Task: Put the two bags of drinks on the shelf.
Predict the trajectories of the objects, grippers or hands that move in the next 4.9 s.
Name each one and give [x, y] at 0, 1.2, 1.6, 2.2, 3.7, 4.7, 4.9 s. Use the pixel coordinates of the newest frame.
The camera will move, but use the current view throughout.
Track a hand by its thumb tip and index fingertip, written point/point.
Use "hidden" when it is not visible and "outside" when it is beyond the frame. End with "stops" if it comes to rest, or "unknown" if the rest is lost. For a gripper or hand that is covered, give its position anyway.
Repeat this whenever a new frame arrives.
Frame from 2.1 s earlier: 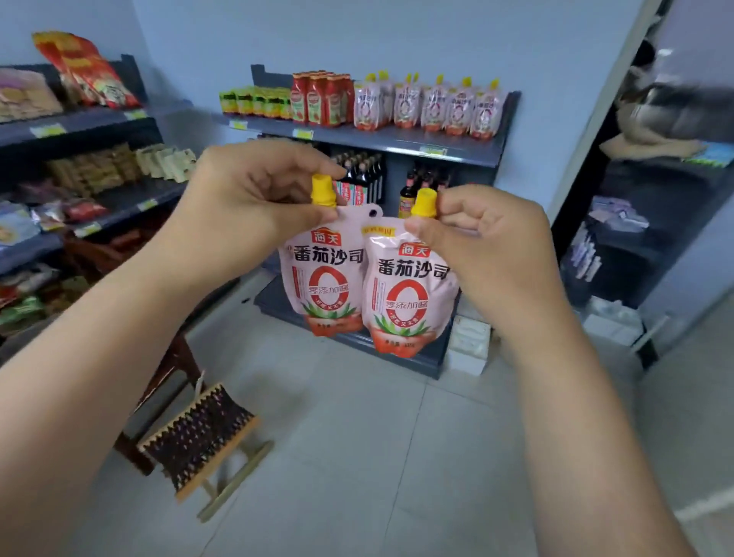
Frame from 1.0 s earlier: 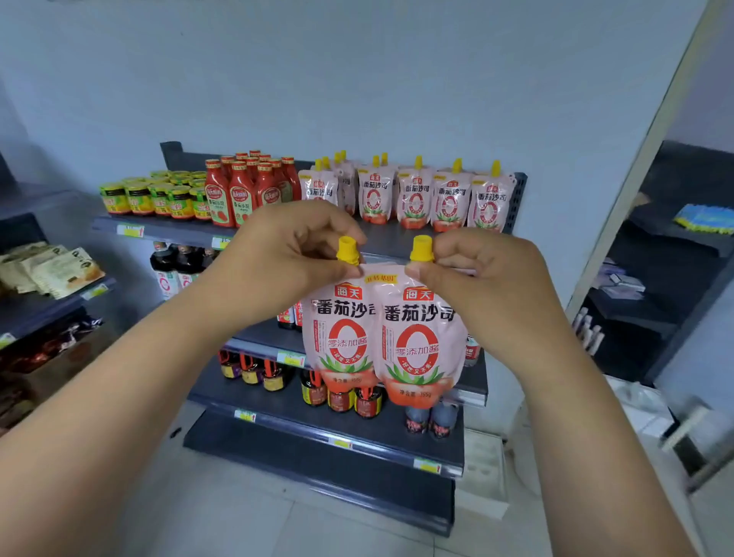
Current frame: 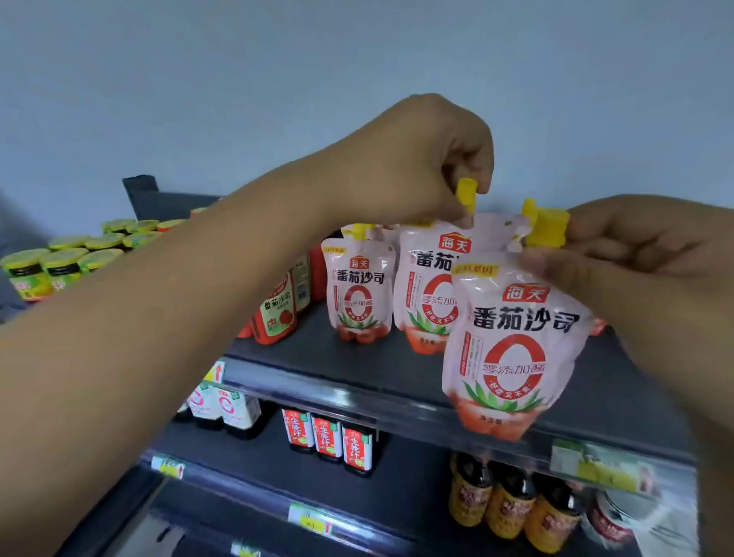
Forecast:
pink spouted pouch with yellow cap: [438, 283] hidden [418, 238] [415, 220] hidden hidden hidden
pink spouted pouch with yellow cap: [514, 345] [427, 270] [420, 268] [417, 266] hidden hidden hidden
right hand: [538, 252]/[525, 244] [431, 233]/[444, 247] [432, 240]/[432, 237] [462, 193]/[468, 189] unknown

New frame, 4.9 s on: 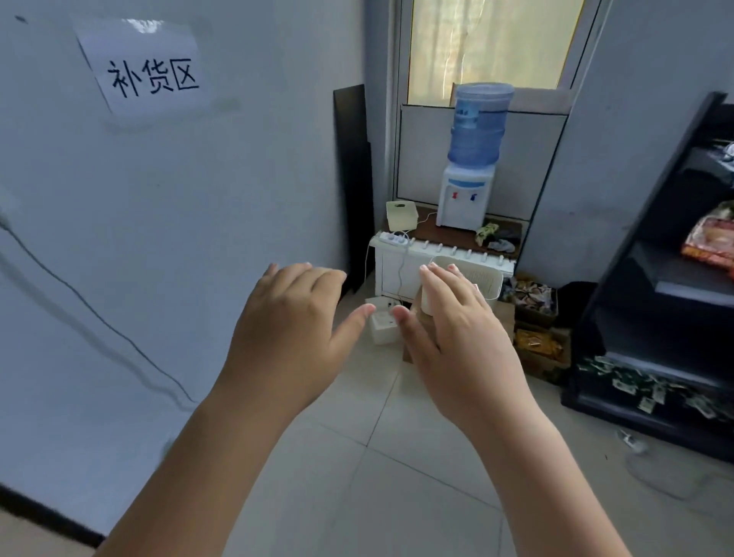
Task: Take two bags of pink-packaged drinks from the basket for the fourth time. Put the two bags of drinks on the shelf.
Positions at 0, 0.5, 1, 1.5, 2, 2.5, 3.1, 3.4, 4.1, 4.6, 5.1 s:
pink spouted pouch with yellow cap: hidden hidden hidden hidden hidden hidden [446, 289] [450, 287] [461, 235] [504, 144] [560, 138]
pink spouted pouch with yellow cap: hidden hidden hidden hidden hidden hidden [462, 293] [466, 291] [482, 233] [522, 150] [574, 147]
left hand: [365, 305]/[335, 288] [391, 217]/[379, 205] [416, 170]/[416, 157] [458, 166]/[455, 159] [458, 199]/[455, 199] [452, 255]/[451, 256] [443, 290]/[440, 289] [448, 286]/[442, 286] [459, 231]/[453, 231] [508, 134]/[505, 137] [577, 124]/[580, 128]
right hand: [402, 304]/[427, 264] [406, 218]/[426, 204] [425, 162]/[444, 150] [465, 167]/[479, 160] [473, 201]/[480, 199] [468, 260]/[471, 264] [465, 293]/[468, 297] [470, 291]/[473, 295] [488, 230]/[492, 233] [531, 138]/[535, 144] [592, 128]/[596, 135]

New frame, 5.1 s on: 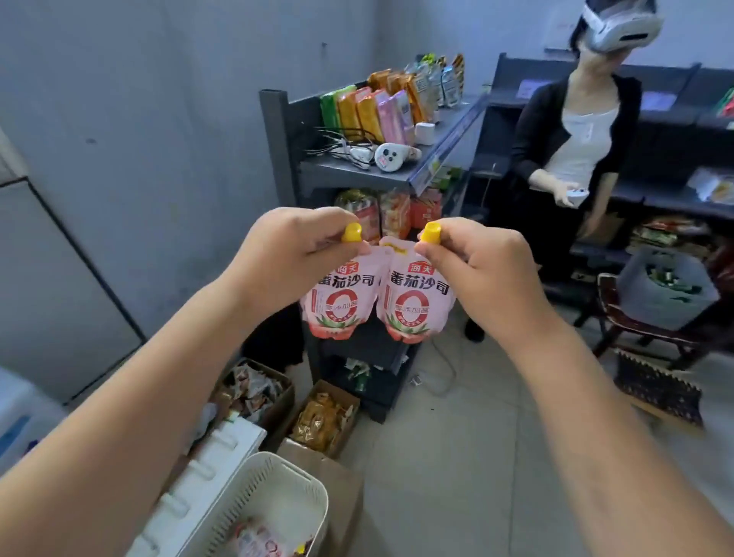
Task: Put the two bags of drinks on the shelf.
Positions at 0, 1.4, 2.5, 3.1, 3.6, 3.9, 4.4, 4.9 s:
pink spouted pouch with yellow cap: [342, 291] outside outside outside hidden hidden hidden hidden
pink spouted pouch with yellow cap: [414, 293] outside outside hidden hidden hidden hidden hidden
left hand: [366, 246]/[353, 244] outside outside unknown
right hand: [423, 242]/[426, 248] outside unknown

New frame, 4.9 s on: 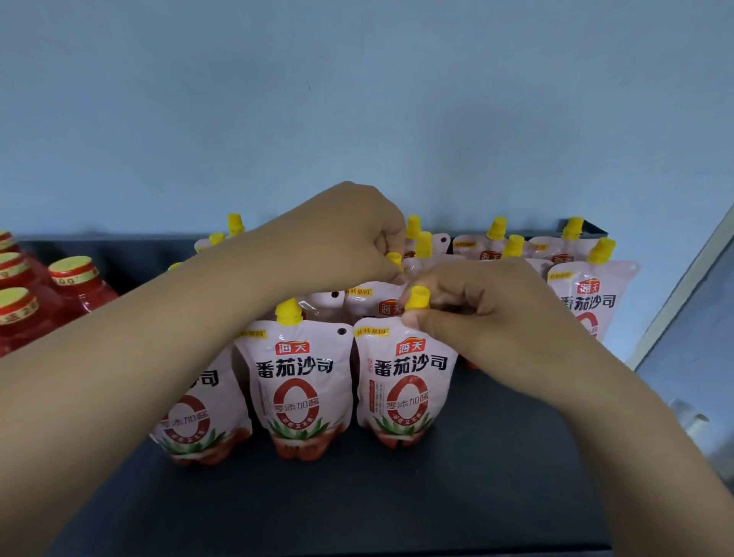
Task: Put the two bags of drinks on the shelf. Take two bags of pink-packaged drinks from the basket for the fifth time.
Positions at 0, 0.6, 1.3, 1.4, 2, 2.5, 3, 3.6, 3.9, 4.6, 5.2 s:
pink spouted pouch with yellow cap: [374, 302] [399, 309] [405, 305] [405, 305] hidden hidden hidden hidden hidden hidden hidden
pink spouted pouch with yellow cap: [404, 379] [420, 383] [394, 349] stops
left hand: [402, 270]/[399, 257] [442, 266]/[426, 259] outside/[709, 351] outside unknown
right hand: [409, 313]/[423, 326] [425, 323]/[419, 322] outside outside unknown

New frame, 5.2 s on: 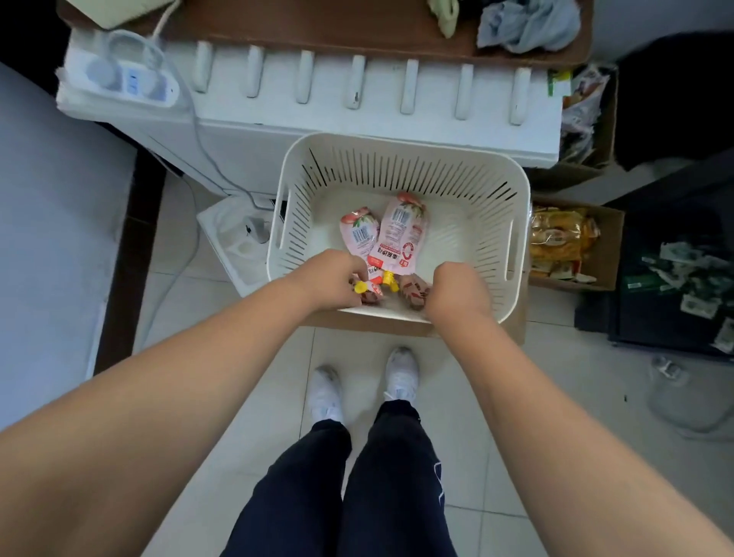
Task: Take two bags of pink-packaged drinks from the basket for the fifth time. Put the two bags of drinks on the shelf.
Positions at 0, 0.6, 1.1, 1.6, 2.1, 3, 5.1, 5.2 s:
pink spouted pouch with yellow cap: [369, 292] [384, 272] [411, 270] [530, 185] hidden hidden hidden hidden
pink spouted pouch with yellow cap: [414, 292] [443, 259] [457, 259] outside hidden hidden hidden hidden
left hand: [354, 300]/[362, 281] [348, 281]/[353, 286] [362, 258]/[383, 261] [458, 130]/[534, 103] unknown
right hand: [444, 297]/[442, 296] [488, 258]/[494, 268] [493, 262]/[500, 273] outside unknown

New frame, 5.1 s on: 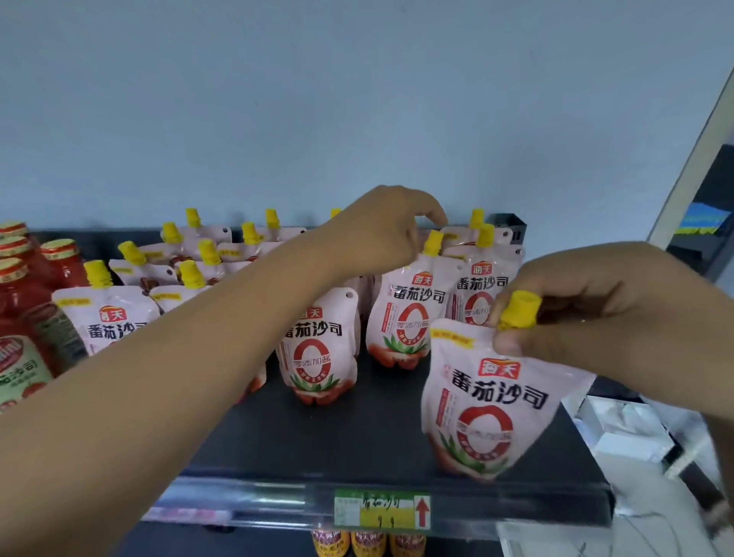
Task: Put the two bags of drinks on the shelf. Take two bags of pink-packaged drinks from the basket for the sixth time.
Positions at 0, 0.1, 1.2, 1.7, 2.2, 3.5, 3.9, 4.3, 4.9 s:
pink spouted pouch with yellow cap: hidden hidden [378, 349] [404, 339] hidden hidden hidden hidden hidden

